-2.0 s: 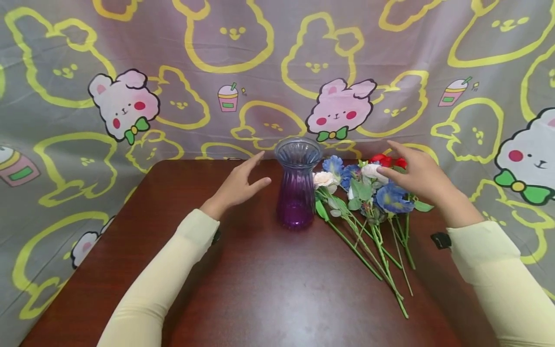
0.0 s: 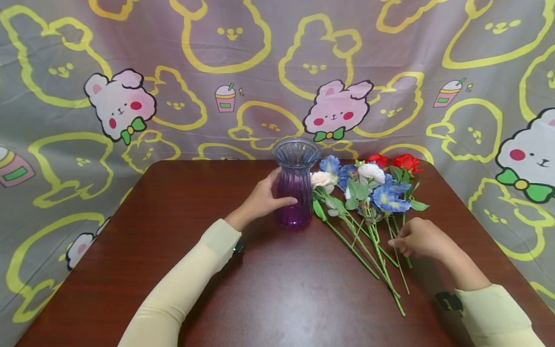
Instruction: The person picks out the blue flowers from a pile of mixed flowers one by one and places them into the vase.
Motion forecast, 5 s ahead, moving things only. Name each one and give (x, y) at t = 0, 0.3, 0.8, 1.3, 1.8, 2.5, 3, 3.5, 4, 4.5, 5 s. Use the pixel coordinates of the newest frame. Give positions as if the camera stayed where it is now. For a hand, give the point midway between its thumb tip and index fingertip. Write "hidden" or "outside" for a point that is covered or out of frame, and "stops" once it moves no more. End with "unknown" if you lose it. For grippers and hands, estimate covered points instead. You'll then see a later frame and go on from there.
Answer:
blue iris flower: (390, 200) (390, 200) (390, 199) (388, 196) (395, 184) (401, 155) (378, 132) (359, 117) (333, 113) (311, 114) (290, 116)
left hand: (291, 183) (292, 182) (292, 183) (292, 182) (292, 183) (292, 182) (291, 183) (292, 183) (291, 182) (279, 170) (265, 148)
right hand: (394, 249) (394, 254) (396, 253) (406, 248) (409, 237) (403, 212) (374, 188) (347, 172) (327, 168) (309, 171) (294, 177)

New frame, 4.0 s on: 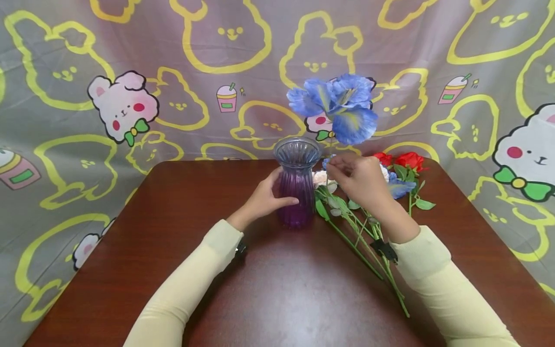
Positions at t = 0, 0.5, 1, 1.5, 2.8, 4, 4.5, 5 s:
blue iris flower: (335, 112) (312, 113) (291, 116) (275, 119) (259, 115) (222, 44) (240, 62) (257, 86)
left hand: (293, 182) (280, 170) (265, 148) (275, 148) (268, 142) (239, 78) (253, 88) (267, 111)
right hand: (328, 167) (311, 170) (295, 176) (286, 179) (291, 184) (302, 176) stops

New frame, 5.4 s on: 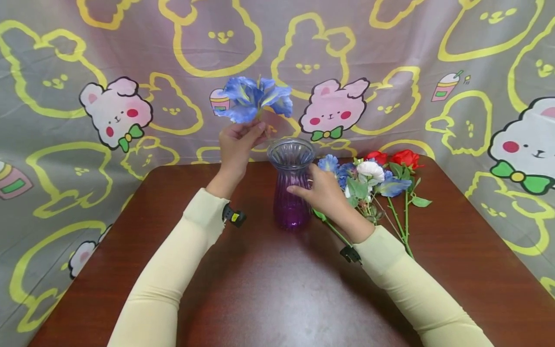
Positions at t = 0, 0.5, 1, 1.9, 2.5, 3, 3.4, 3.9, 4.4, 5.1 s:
blue iris flower: (255, 100) (259, 111) (266, 118) (287, 141) (289, 146) stops
left hand: (263, 123) (267, 134) (273, 140) (272, 142) (268, 143) (268, 153) (275, 165) (285, 169) stops

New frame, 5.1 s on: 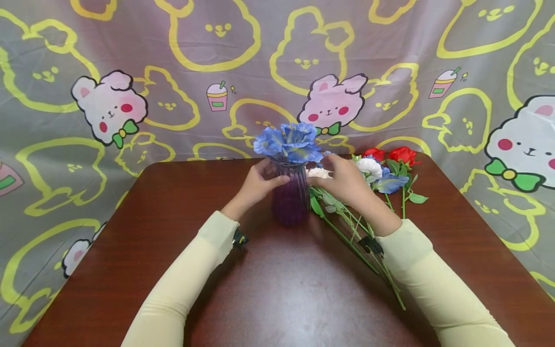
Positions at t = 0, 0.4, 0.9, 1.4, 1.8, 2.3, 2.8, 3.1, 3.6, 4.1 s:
white flower sprig with leaves: (368, 173) (368, 173) (368, 173) (368, 173) (356, 188) (357, 187) (358, 179) (361, 178) (368, 170) (402, 155)
right hand: (314, 169) (353, 177) (371, 217) (374, 229) (373, 236) (379, 232) (382, 224) (384, 223) (388, 217) (413, 204)

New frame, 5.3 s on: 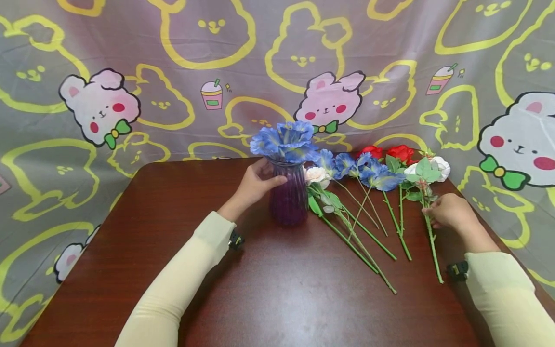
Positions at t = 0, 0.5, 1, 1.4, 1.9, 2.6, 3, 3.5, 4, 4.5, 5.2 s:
blue iris flower: (350, 166) (350, 166) (350, 166) (350, 166) (350, 166) (350, 168) (349, 169) (352, 162) (358, 150) (363, 136) (362, 104)

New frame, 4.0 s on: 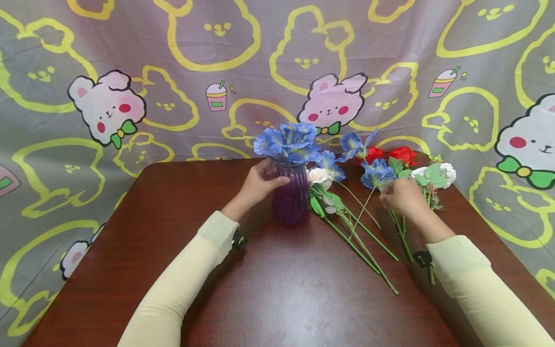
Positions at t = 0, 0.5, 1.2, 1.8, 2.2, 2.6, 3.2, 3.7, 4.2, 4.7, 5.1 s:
blue iris flower: (358, 147) (360, 133) (354, 101) (331, 95) (304, 105) (276, 115) (242, 137) (238, 140) (217, 135) (194, 120) (185, 114)
left hand: (287, 167) (287, 167) (286, 167) (285, 166) (273, 167) (259, 167) (261, 161) (258, 161) (244, 155) (224, 137) (215, 130)
right hand: (383, 200) (378, 191) (361, 174) (339, 174) (320, 181) (302, 189) (281, 203) (278, 206) (290, 193) (304, 181) (299, 177)

